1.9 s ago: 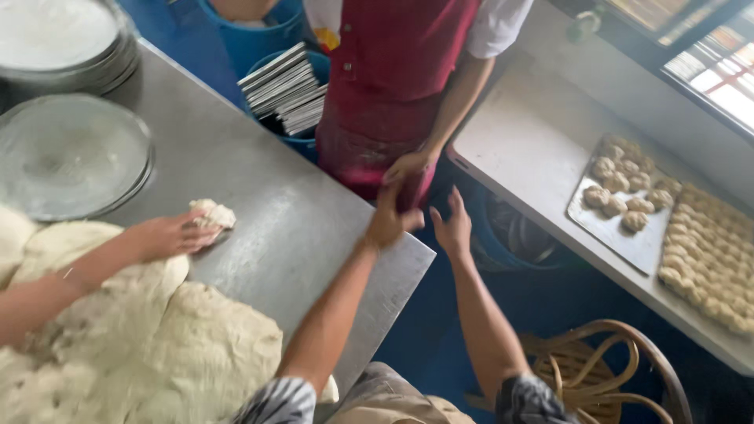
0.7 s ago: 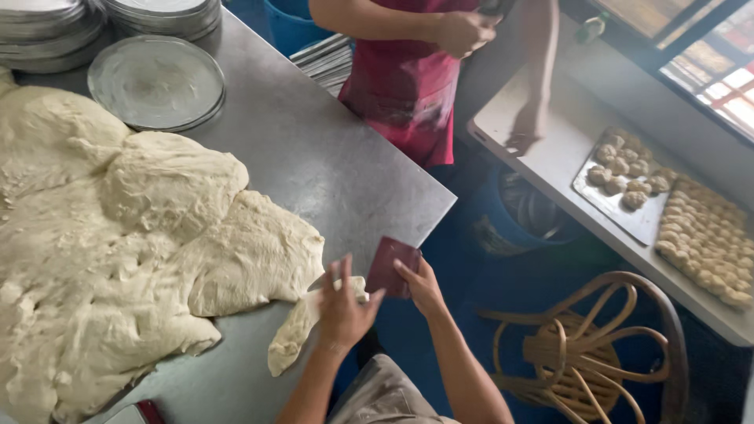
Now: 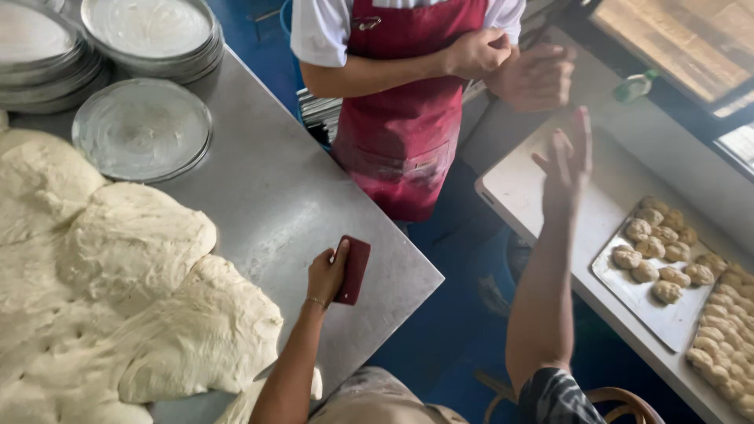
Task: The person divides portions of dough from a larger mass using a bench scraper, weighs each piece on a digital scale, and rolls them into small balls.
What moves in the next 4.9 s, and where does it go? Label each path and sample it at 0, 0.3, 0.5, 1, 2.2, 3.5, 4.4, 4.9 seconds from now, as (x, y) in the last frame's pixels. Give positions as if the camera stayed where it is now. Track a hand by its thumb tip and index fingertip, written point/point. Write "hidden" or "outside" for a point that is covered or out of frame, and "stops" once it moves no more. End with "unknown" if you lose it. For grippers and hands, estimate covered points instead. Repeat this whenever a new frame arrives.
dark red bench scraper: (350, 270) (358, 266) (337, 293) outside outside (427, 351) (371, 174) outside
long strip of dough: (273, 395) (273, 395) (273, 395) (232, 412) outside (245, 422) (268, 404) outside
left hand: (344, 238)/(341, 260) (341, 242)/(346, 255) (315, 282)/(321, 292) outside outside outside outside outside
right hand: (557, 143)/(582, 119) (387, 254)/(377, 252) (352, 282)/(337, 288) outside outside (435, 346)/(437, 330) (380, 173)/(378, 161) outside

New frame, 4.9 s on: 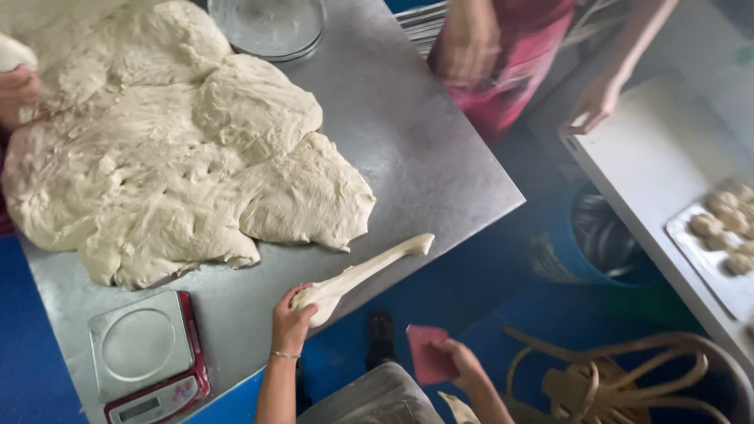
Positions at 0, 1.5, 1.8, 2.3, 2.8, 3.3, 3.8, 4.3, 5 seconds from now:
dark red bench scraper: (431, 353) (381, 398) (419, 354) (401, 370) (385, 377) (375, 376) (370, 377) (371, 374) (372, 371)
long strip of dough: (356, 276) (335, 286) (308, 299) (300, 297) (308, 286) (295, 291) (301, 291) (306, 286) (308, 280)
left hand: (318, 306)/(316, 287) (296, 307)/(297, 291) (285, 331)/(273, 303) (290, 320)/(260, 292) (280, 315)/(269, 299) (278, 316)/(256, 292) (277, 318)/(261, 295) stops
right hand: (444, 340)/(436, 339) (385, 387)/(387, 377) (424, 350)/(423, 342) (406, 360)/(407, 353) (391, 370)/(392, 363) (380, 368)/(386, 361) (374, 369)/(381, 359) stops

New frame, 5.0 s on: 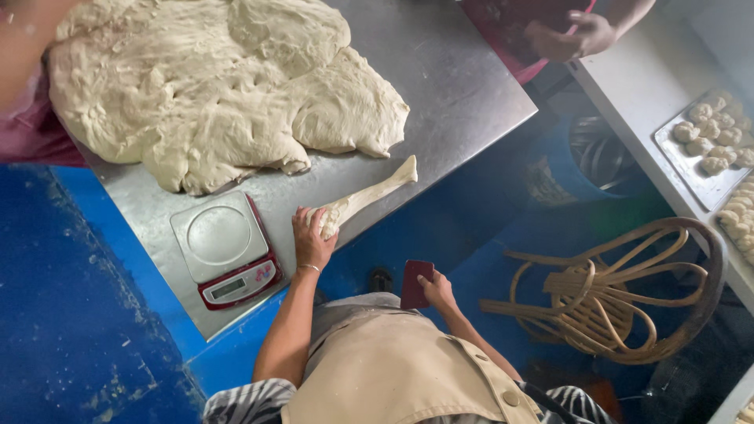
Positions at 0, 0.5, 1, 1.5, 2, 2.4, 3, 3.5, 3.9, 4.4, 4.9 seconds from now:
dark red bench scraper: (417, 284) (393, 231) (321, 173) (373, 245) (383, 228) (312, 219) (313, 232) (308, 255) (382, 232) (354, 198) (262, 279)
long strip of dough: (363, 198) (339, 189) (369, 173) (372, 169) (365, 175) (339, 188) (331, 196) (343, 202) (355, 206) (327, 218) (348, 199)
rounded dough portion: hidden hidden (325, 194) (236, 235) (218, 245) stops
left hand: (336, 235)/(323, 213) (315, 224)/(287, 193) (323, 213)/(315, 192) (277, 184)/(226, 174) (335, 199)/(332, 195) (285, 238)/(281, 231) (283, 232)/(285, 219) (211, 262)/(192, 250) (338, 240)/(316, 221) (305, 245)/(303, 242) (202, 308)/(170, 324)
right hand: (420, 277)/(423, 273) (396, 223)/(396, 212) (313, 183)/(319, 166) (369, 236)/(372, 224) (379, 217)/(375, 207) (308, 219)/(306, 202) (304, 229)/(305, 207) (303, 252)/(310, 231) (377, 223)/(378, 207) (343, 201)/(345, 181) (255, 284)/(250, 262)

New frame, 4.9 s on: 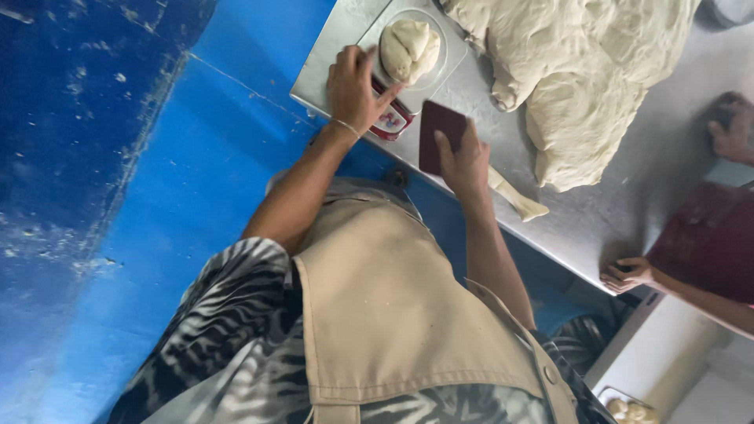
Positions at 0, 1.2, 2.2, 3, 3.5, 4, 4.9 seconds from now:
dark red bench scraper: (443, 138) (464, 213) (471, 205) (480, 249) (557, 274) (577, 266) (557, 263)
long strip of dough: (509, 192) (509, 192) (509, 192) (509, 192) (509, 192) (509, 192) (544, 205)
rounded dough portion: (410, 48) (410, 48) (410, 48) outside outside (692, 172) hidden
left hand: (394, 84)/(371, 54) (506, 149)/(512, 141) (485, 142)/(506, 117) outside outside (539, 156)/(547, 95) (533, 217)/(549, 200)
right hand: (437, 134)/(457, 119) (464, 211)/(485, 199) (472, 204)/(491, 191) (484, 242)/(500, 239) (561, 270)/(572, 273) (581, 260)/(591, 262) (559, 260)/(579, 261)

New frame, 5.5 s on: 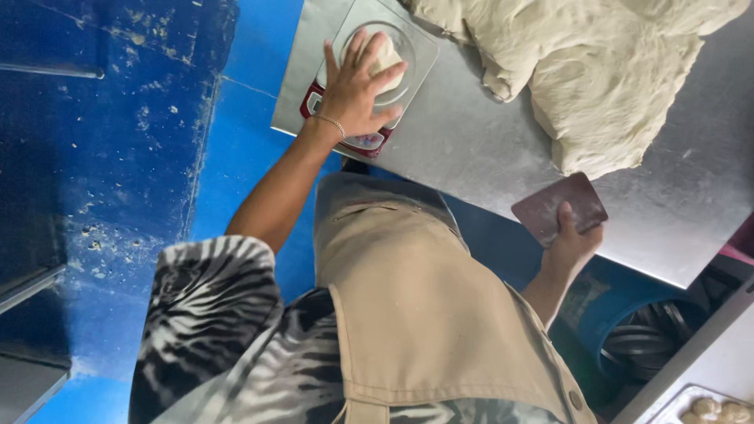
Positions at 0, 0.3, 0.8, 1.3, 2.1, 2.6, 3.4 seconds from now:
dark red bench scraper: (558, 208) (566, 192) (562, 154) (553, 155) (520, 182) (544, 108) (415, 128)
long strip of dough: (379, 59) (357, 67) stops
short piece of dough: hidden hidden hidden hidden (512, 139) (476, 160) (382, 160)
left hand: (400, 104)/(411, 60) (430, 89)/(426, 64) (527, 166)/(501, 128) (552, 152)/(504, 126) (497, 164)/(496, 132) (443, 196)/(447, 163) (371, 187)/(355, 167)
right hand: (569, 207)/(590, 200) (574, 191)/(590, 183) (562, 160)/(582, 140) (527, 164)/(563, 142) (508, 179)/(538, 146) (525, 114)/(553, 87) (407, 134)/(418, 95)

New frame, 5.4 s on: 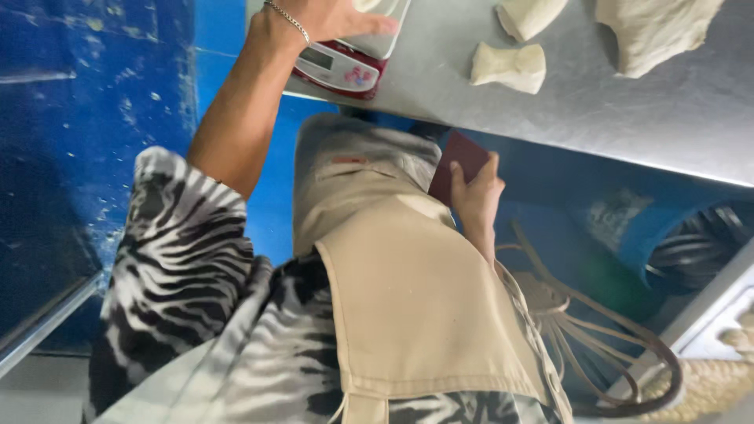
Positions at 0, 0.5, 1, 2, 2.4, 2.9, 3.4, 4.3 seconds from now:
dark red bench scraper: (458, 168) (530, 98) (504, 92) (471, 117) (510, 173) (530, 175) (479, 77) (510, 182)
short piece of dough: (509, 66) (496, 73) (455, 84) (497, 91) (522, 96) stops
right hand: (456, 160)/(483, 149) (526, 94)/(572, 75) (499, 93)/(542, 68) (465, 120)/(474, 84) (499, 166)/(528, 146) (527, 171)/(560, 151) (468, 79)/(501, 44) (500, 175)/(528, 147)

